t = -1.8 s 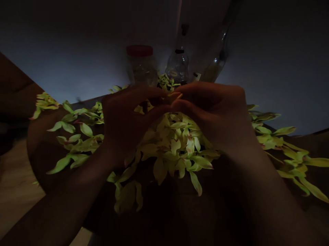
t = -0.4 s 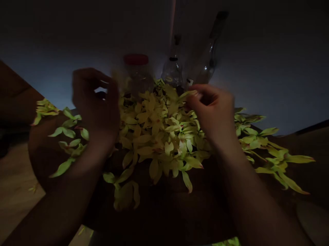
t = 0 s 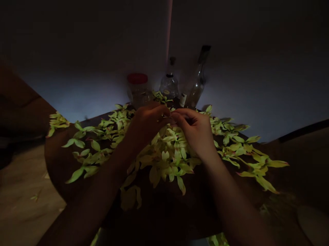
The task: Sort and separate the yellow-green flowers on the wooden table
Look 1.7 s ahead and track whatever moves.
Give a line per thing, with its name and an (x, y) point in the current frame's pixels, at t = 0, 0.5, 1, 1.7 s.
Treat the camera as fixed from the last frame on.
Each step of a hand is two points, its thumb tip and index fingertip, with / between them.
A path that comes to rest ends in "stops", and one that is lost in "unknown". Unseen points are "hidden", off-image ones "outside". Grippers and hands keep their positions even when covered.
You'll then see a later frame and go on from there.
yellow-green flower: (171, 112) (165, 121) (167, 121) (164, 118)
left hand: (177, 120)/(170, 118) (166, 121)/(167, 122) (163, 122)/(164, 122) (163, 122)/(167, 120)
right hand: (173, 115)/(170, 115) (168, 120)/(168, 118) (165, 124)/(167, 119) (165, 123)/(167, 121)

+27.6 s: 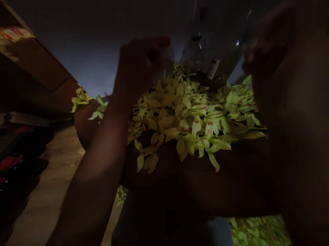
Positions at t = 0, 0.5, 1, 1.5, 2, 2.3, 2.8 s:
yellow-green flower: hidden hidden hidden (180, 101) (188, 104) (186, 100) (194, 90)
left hand: (159, 64)/(159, 69) (148, 65)/(151, 72) (161, 89)/(156, 89) (165, 100)/(166, 94) (165, 84)/(164, 79) (185, 101)/(182, 89) (184, 90)/(187, 92)

